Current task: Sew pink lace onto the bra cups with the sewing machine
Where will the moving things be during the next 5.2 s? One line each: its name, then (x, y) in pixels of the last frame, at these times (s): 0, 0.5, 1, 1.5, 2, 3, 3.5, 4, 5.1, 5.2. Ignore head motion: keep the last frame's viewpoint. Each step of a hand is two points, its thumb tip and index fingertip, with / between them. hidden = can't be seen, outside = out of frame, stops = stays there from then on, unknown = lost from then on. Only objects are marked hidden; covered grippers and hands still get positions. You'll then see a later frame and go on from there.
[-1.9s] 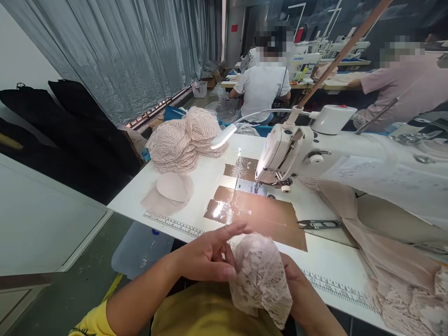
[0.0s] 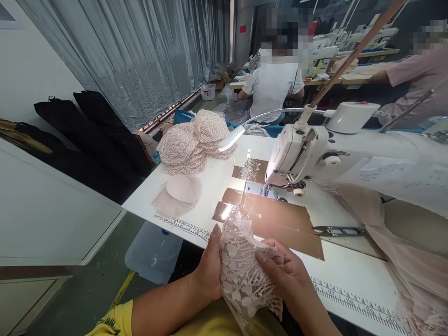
pink bra cup with lace: (246, 273) (248, 256) (254, 265) (251, 253) (259, 245) (231, 187) (242, 195) (244, 197) (244, 187) (244, 187)
left hand: (219, 223)/(259, 241) (218, 225)/(229, 239) (257, 275)/(246, 264) (260, 240)/(250, 241) (261, 233)/(255, 235) (248, 190)/(247, 195) (269, 215)/(258, 219) (264, 198)/(261, 201) (257, 195)/(264, 190) (255, 194)/(263, 187)
right hand: (257, 254)/(255, 249) (273, 253)/(276, 265) (260, 252)/(258, 259) (264, 228)/(265, 242) (267, 222)/(267, 234) (288, 209)/(279, 209) (278, 214)/(262, 208) (283, 214)/(264, 203) (283, 211)/(264, 199) (282, 210)/(265, 200)

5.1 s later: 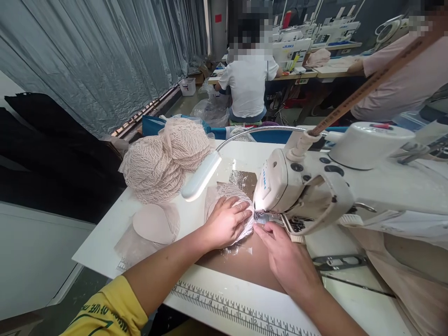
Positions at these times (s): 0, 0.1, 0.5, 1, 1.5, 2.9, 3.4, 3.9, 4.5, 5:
pink bra cup with lace: (230, 211) (229, 211) (233, 250) (227, 265) (226, 258) (231, 247) (227, 239) (227, 239) (227, 237) (225, 233)
left hand: (244, 223)/(253, 214) (243, 222)/(250, 211) (228, 263)/(240, 271) (236, 233)/(240, 229) (217, 200)/(214, 201) (236, 238)/(252, 231) (244, 249)/(240, 254) (242, 250)/(239, 253) (246, 257)/(254, 255) (248, 259)/(256, 253)
right hand: (276, 241)/(253, 225) (275, 241)/(254, 226) (274, 242)/(260, 231) (269, 246)/(252, 241) (269, 246)/(253, 243) (277, 244)/(261, 235) (284, 258)/(267, 252) (275, 273)/(258, 262) (278, 277)/(260, 263) (278, 269)/(258, 253)

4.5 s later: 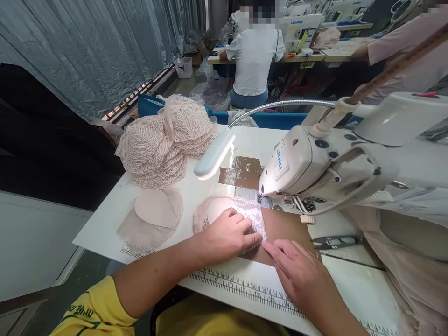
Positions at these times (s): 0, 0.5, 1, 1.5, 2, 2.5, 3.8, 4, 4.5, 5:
pink bra cup with lace: (231, 220) (229, 217) (230, 220) (230, 205) (229, 191) (231, 186) (230, 221) (231, 223) (233, 227) (234, 218)
left hand: (251, 238)/(258, 237) (253, 240)/(261, 235) (246, 234)/(258, 223) (244, 218)/(260, 209) (250, 215)/(261, 211) (245, 205)/(259, 202) (250, 218)/(260, 210) (252, 219)/(258, 212) (253, 220)/(257, 212) (249, 218)/(260, 208)
right hand: (281, 256)/(263, 244) (282, 249)/(262, 235) (282, 249)/(263, 236) (282, 234)/(260, 225) (278, 225)/(259, 212) (279, 218)/(259, 205) (276, 220)/(259, 209) stops

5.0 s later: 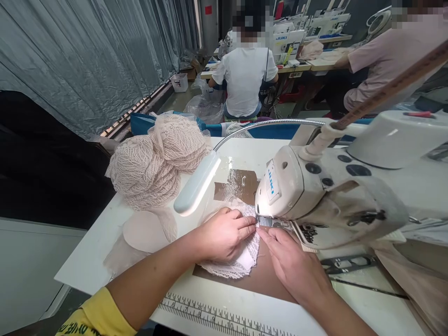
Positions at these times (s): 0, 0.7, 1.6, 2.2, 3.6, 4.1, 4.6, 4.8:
pink bra cup with lace: (231, 241) (232, 222) (231, 213) (232, 212) (229, 208) (227, 205) (227, 200) (224, 197)
left hand: (247, 241)/(259, 227) (249, 236)/(259, 228) (252, 246)/(257, 233) (252, 241)/(259, 230) (253, 241)/(256, 233) (254, 239)/(259, 231) (245, 224)/(253, 216) (241, 217)/(246, 207)
right hand: (275, 242)/(256, 229) (276, 240)/(257, 227) (273, 236)/(263, 221) (273, 238)/(257, 224) (273, 240)/(261, 224) (274, 243)/(257, 231) stops

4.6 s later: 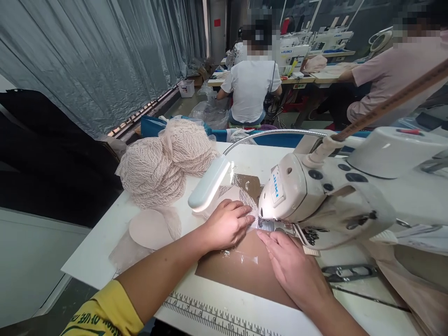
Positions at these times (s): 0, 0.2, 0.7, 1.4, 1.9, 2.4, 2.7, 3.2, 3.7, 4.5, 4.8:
pink bra cup with lace: (230, 203) (227, 201) (210, 195) (219, 194) stops
pink bra cup with lace: (146, 234) (146, 234) (146, 234) (188, 292) (245, 313) (244, 294) (244, 292) (247, 282) (246, 279) (238, 261) (235, 251)
left hand: (248, 227)/(256, 220) (244, 220)/(249, 210) (226, 209)/(225, 198) (177, 266)/(168, 266) (257, 288)/(255, 251) (264, 268)/(244, 246) (260, 260)/(256, 244) (246, 237)/(246, 236) unknown
right hand: (273, 245)/(258, 232) (271, 246)/(258, 233) (268, 248)/(258, 237) (269, 248)/(260, 237) (279, 254)/(265, 242) (269, 268)/(274, 278) (269, 260)/(261, 245) (272, 256)/(265, 240) (271, 254)/(262, 243) (268, 246)/(262, 233) (279, 245)/(265, 236)

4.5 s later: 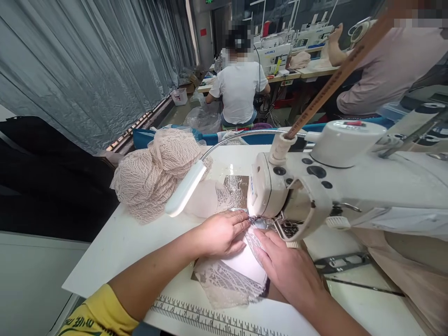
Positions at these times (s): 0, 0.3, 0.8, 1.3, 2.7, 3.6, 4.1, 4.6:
pink bra cup with lace: (233, 261) (230, 252) (230, 254) (228, 250) (228, 244) (229, 243) (228, 242) (238, 280)
left hand: (245, 241)/(252, 223) (242, 240)/(251, 231) (248, 250)/(250, 242) (246, 245)/(249, 237) (246, 244)/(255, 232) (243, 241)/(251, 231) (244, 245)/(247, 226) (239, 243)/(240, 225)
right hand: (261, 243)/(255, 231) (270, 242)/(258, 234) (273, 249)/(254, 236) (273, 246)/(253, 232) (269, 240)/(254, 228) (265, 242)/(251, 229) (265, 242)/(253, 230) (271, 247)/(257, 250)

